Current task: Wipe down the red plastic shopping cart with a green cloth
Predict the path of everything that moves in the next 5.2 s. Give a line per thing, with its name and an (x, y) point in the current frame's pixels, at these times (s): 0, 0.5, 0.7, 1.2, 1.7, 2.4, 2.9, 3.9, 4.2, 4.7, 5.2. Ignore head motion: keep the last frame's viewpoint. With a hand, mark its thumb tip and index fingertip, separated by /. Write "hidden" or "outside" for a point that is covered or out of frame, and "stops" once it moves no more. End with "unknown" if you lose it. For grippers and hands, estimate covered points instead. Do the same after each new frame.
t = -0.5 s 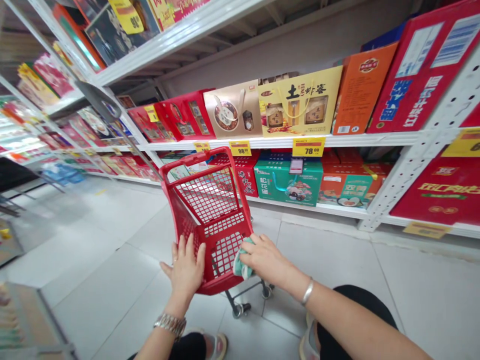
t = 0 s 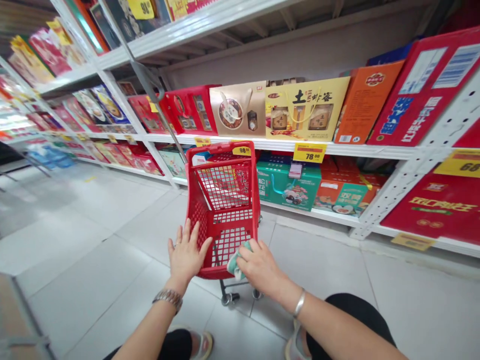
red plastic shopping cart: (223, 215) (225, 226) (223, 230) (215, 233) (216, 241) (237, 248) (254, 237) (249, 226) (243, 225) (209, 246) (184, 275)
green cloth with white trim: (238, 263) (243, 260) (256, 232) (248, 234) (224, 270) (287, 262) (280, 278) (322, 189) (310, 203) (237, 306) (288, 268)
left hand: (205, 239)/(197, 224) (189, 249)/(188, 231) (188, 252)/(188, 234) (178, 258)/(171, 244) (179, 269)/(176, 252) (175, 248)/(171, 236) (232, 223)/(232, 216) (235, 219)/(239, 215) (222, 217)/(228, 212) (186, 265)/(196, 232) (138, 317)/(153, 259)
right hand: (236, 264)/(240, 268) (241, 256)/(237, 254) (255, 232)/(247, 229) (247, 230)/(243, 229) (228, 256)/(230, 256) (290, 253)/(290, 252) (286, 270)/(274, 261) (318, 189)/(316, 183) (304, 201)/(305, 195) (242, 306)/(232, 277) (288, 259)/(280, 244)

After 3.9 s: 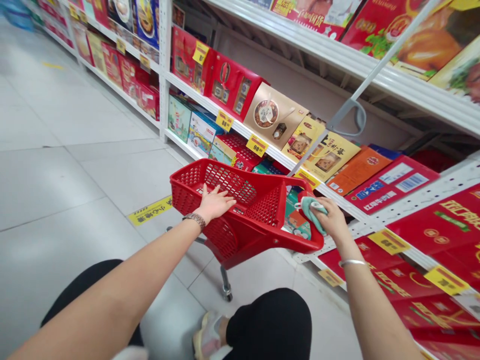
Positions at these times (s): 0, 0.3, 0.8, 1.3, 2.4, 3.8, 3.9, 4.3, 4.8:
red plastic shopping cart: (240, 212) (235, 209) (228, 209) (214, 219) (219, 212) (173, 200) (165, 199) (168, 196) (186, 202)
green cloth with white trim: (313, 211) (302, 216) (249, 256) (283, 248) (300, 231) (231, 218) (199, 223) (199, 210) (209, 219)
left hand: (233, 200)/(234, 199) (223, 193)/(226, 192) (208, 213)/(218, 193) (173, 232)/(185, 195) (180, 217)/(185, 193) (154, 217)/(159, 183) (157, 224)/(160, 183) (144, 227)/(140, 181) (98, 195)/(113, 166)
right hand: (311, 210)/(309, 205) (300, 212)/(300, 209) (253, 257)/(251, 236) (287, 242)/(282, 232) (299, 239)/(295, 223) (230, 222)/(228, 206) (201, 231)/(200, 207) (193, 218)/(194, 200) (215, 218)/(214, 209)

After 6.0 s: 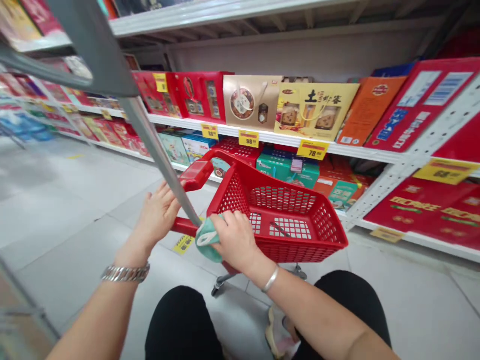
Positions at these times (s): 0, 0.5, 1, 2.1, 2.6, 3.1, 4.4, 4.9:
red plastic shopping cart: (259, 218) (242, 220) (240, 212) (215, 216) (217, 222) (231, 224) (225, 223) (222, 225)
green cloth with white trim: (209, 240) (307, 255) (270, 261) (266, 246) (226, 296) (248, 269) (253, 258) (277, 280)
left hand: (179, 195)/(187, 184) (166, 194)/(155, 177) (242, 211)/(231, 194) (208, 218)/(207, 205) (205, 246)/(202, 224) (211, 262)/(206, 241) (205, 230)/(210, 219) (198, 227)/(200, 214)
right hand: (207, 240)/(217, 224) (313, 250)/(306, 244) (276, 263)/(274, 252) (271, 244)/(261, 241) (232, 299)/(225, 291) (248, 256)/(249, 256) (267, 260)/(265, 258) (281, 290)/(287, 281)

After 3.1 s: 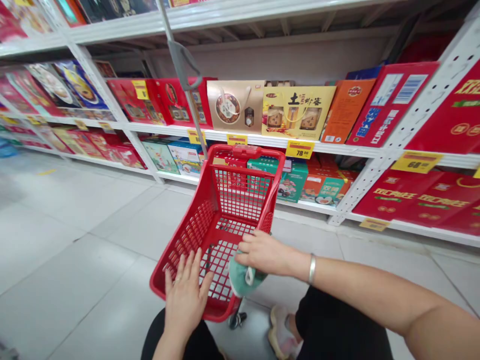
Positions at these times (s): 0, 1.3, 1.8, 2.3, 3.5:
red plastic shopping cart: (223, 230) (217, 230) (215, 232) hidden (196, 234)
green cloth with white trim: (245, 275) (248, 263) (273, 283) (252, 281) (256, 251)
left hand: (205, 272)/(199, 250) (197, 239)/(202, 228) (189, 237)/(190, 223) unknown
right hand: (244, 261)/(245, 261) (262, 263)/(259, 262) (277, 293)/(283, 283) (263, 274)/(244, 258) (261, 246)/(247, 229)

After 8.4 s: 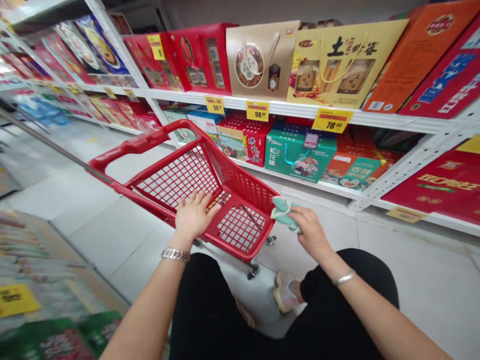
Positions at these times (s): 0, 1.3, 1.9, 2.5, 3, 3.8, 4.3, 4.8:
red plastic shopping cart: (210, 198) (210, 199) (226, 192) (231, 190) (224, 197) (229, 202) (229, 204) (218, 199)
green cloth with white trim: (284, 213) (233, 270) (261, 236) (244, 241) (235, 222) (260, 212) (214, 251) (260, 204)
left hand: (218, 205)/(210, 196) (204, 204)/(203, 195) (225, 217)/(222, 201) (209, 208)/(211, 195) (200, 218)/(198, 206) (193, 217)/(194, 208) (187, 220)/(188, 212) (180, 196)/(182, 193)
right hand: (297, 223)/(282, 218) (238, 261)/(239, 265) (261, 231)/(262, 232) (245, 238)/(248, 241) (234, 213)/(238, 216) (265, 204)/(268, 206) (217, 240)/(222, 240) (266, 192)/(266, 196)

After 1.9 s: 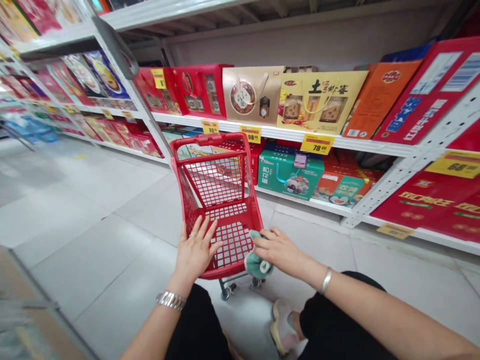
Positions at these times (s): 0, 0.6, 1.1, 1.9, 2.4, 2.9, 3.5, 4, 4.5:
red plastic shopping cart: (221, 212) (226, 210) (219, 217) (224, 222) (224, 225) (213, 219) (209, 221) (204, 214) (198, 216)
green cloth with white trim: (257, 260) (240, 266) (231, 244) (256, 233) (207, 279) (256, 224) (277, 246) (256, 230) (201, 257)
left hand: (219, 239)/(217, 222) (203, 230)/(206, 215) (193, 241)/(191, 228) (186, 240)/(187, 230) (180, 243)/(181, 235) (174, 218)/(176, 214) (192, 224)/(196, 211) (183, 215)/(190, 206) (144, 247)/(153, 217)
right hand: (257, 254)/(258, 255) (240, 263)/(244, 266) (230, 235)/(233, 238) (261, 224)/(263, 227) (211, 266)/(216, 265) (261, 213)/(261, 216) (283, 238)/(275, 240) (251, 225)/(260, 228) (214, 263)/(199, 257)

